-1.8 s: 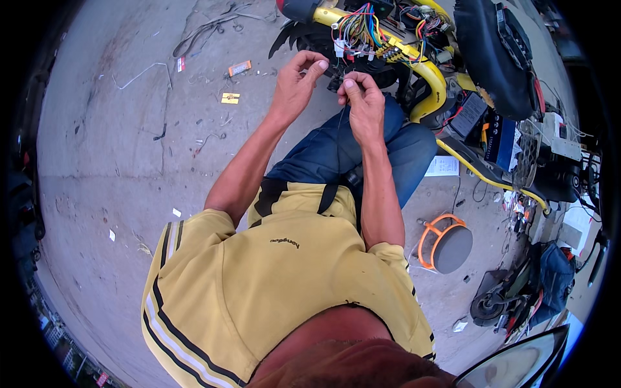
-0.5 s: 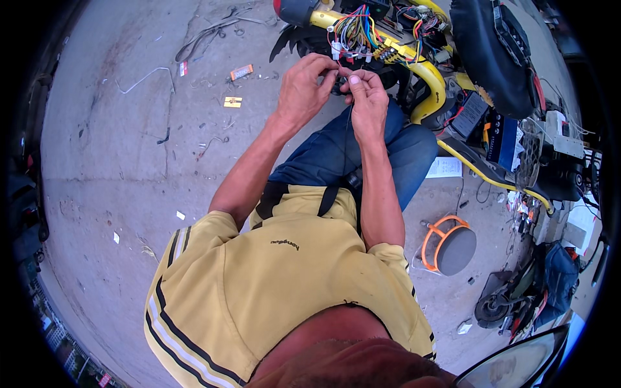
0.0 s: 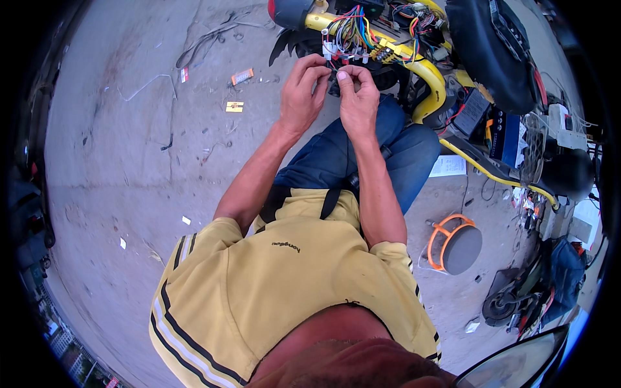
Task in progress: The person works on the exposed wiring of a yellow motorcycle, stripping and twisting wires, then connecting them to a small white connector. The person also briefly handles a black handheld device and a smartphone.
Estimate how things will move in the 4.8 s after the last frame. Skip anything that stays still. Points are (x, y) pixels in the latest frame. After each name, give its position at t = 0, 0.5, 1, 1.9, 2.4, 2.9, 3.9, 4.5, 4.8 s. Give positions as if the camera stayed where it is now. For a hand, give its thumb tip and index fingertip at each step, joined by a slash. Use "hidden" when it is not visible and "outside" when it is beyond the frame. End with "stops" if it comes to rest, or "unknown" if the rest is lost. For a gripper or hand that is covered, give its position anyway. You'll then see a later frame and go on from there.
left hand: (325, 75)/(326, 69) (321, 76)/(324, 68) (317, 70)/(315, 60) (316, 70)/(313, 64) (315, 72)/(313, 64) (314, 69)/(312, 66) (311, 73)/(318, 64) (310, 66)/(308, 68) (315, 68)/(311, 73)
right hand: (339, 73)/(340, 71) (335, 73)/(336, 69) (328, 75)/(330, 70) (325, 73)/(322, 68) stops

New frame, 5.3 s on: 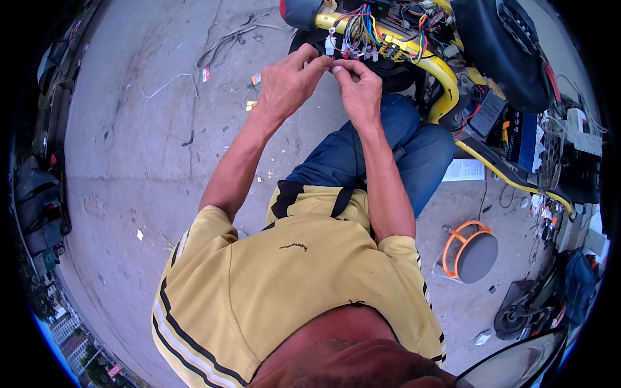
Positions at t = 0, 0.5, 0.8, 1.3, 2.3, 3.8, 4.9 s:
thin black cable: hidden hidden (347, 116) (345, 108) (340, 111) (340, 111) (335, 111)
left hand: (322, 69)/(326, 60) (325, 64)/(323, 70) (325, 69)/(321, 62) (331, 66)/(326, 63) (332, 70)/(335, 66) (336, 73)/(337, 67) (331, 76)/(334, 72)
right hand: (336, 69)/(334, 66) (333, 72)/(331, 68) (336, 71)/(333, 67) (347, 68)/(346, 67) (343, 68)/(341, 64) stops

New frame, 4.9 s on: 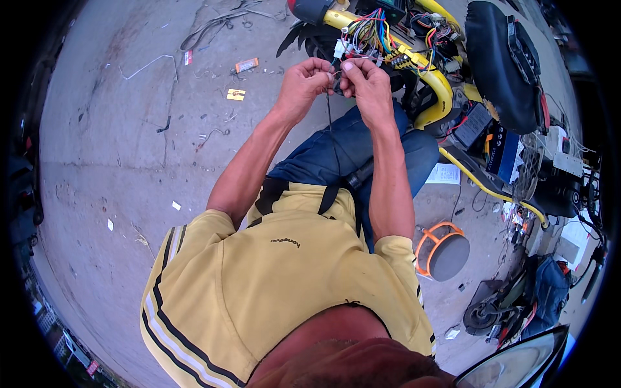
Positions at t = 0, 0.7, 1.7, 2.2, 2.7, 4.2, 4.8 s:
left hand: (330, 74)/(333, 70) (334, 70)/(339, 66) (344, 69)/(348, 65) stops

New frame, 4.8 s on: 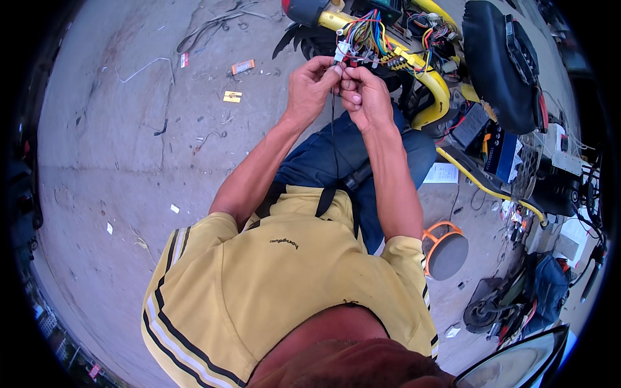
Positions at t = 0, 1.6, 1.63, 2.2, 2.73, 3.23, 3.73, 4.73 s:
left hand: (338, 69)/(342, 66) (334, 77)/(333, 65) (332, 78)/(332, 65) (334, 73)/(333, 72) (326, 70)/(327, 70) (327, 65)/(332, 67) stops
right hand: (349, 71)/(342, 75) (352, 68)/(346, 66) (351, 68)/(345, 65) (341, 68)/(340, 64) (333, 74)/(335, 71) (339, 78)/(339, 70) (346, 73)/(351, 68) (346, 72)/(347, 66)

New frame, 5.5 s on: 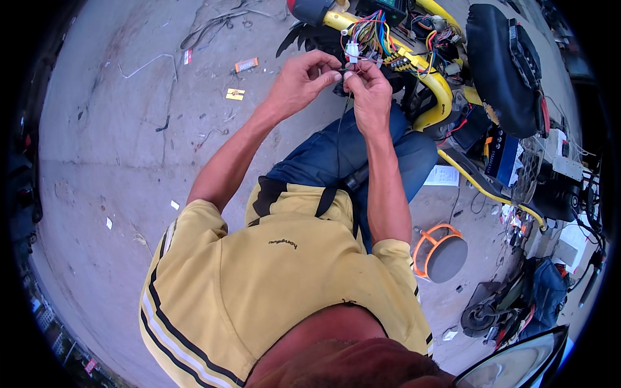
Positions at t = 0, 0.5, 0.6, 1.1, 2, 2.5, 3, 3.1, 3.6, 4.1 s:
black throttle grip: (356, 178) (356, 178) (356, 178) (356, 178) (356, 178) (371, 173) (369, 182) (370, 184) (356, 187) (345, 189)
left hand: (336, 79)/(336, 69) (338, 72)/(335, 74) (336, 72)/(335, 76) (337, 74)/(337, 65) (332, 101)/(328, 107) (344, 191)/(349, 175) (342, 196)/(335, 179) (336, 199)/(325, 183) (340, 193)/(345, 160) (334, 175)/(341, 167)
right hand: (347, 72)/(347, 66) (348, 74)/(347, 68) (347, 74)/(346, 68) (345, 74)/(344, 68) (370, 127)/(378, 115) (361, 181)/(378, 158) (365, 186)/(373, 164) (370, 187)/(380, 166) (345, 196)/(357, 186) (333, 197)/(339, 184)

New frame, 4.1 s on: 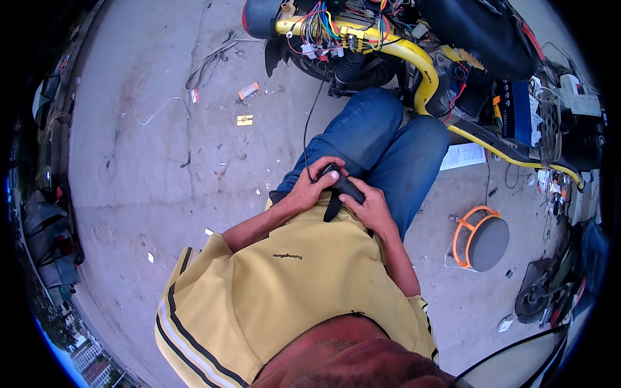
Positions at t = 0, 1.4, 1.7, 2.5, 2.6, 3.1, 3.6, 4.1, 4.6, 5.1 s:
black throttle grip: (343, 185) (342, 177) (338, 174) (346, 177) stops
black smartphone: (475, 95) (475, 95) (475, 95) (470, 91) (468, 89) (475, 99) (470, 97) (472, 95) (466, 92) (465, 84)
left hand: (337, 174)/(344, 165) (332, 172)/(336, 160) (331, 170)/(333, 157) stops
right hand: (342, 196)/(346, 183) (337, 193)/(349, 173) (334, 191)/(346, 171) (467, 109)/(473, 113) (467, 106)/(469, 108) (478, 111)/(480, 113) (472, 114)/(474, 116) (473, 117)/(479, 120) (456, 111)/(464, 102) (458, 105)/(460, 97)

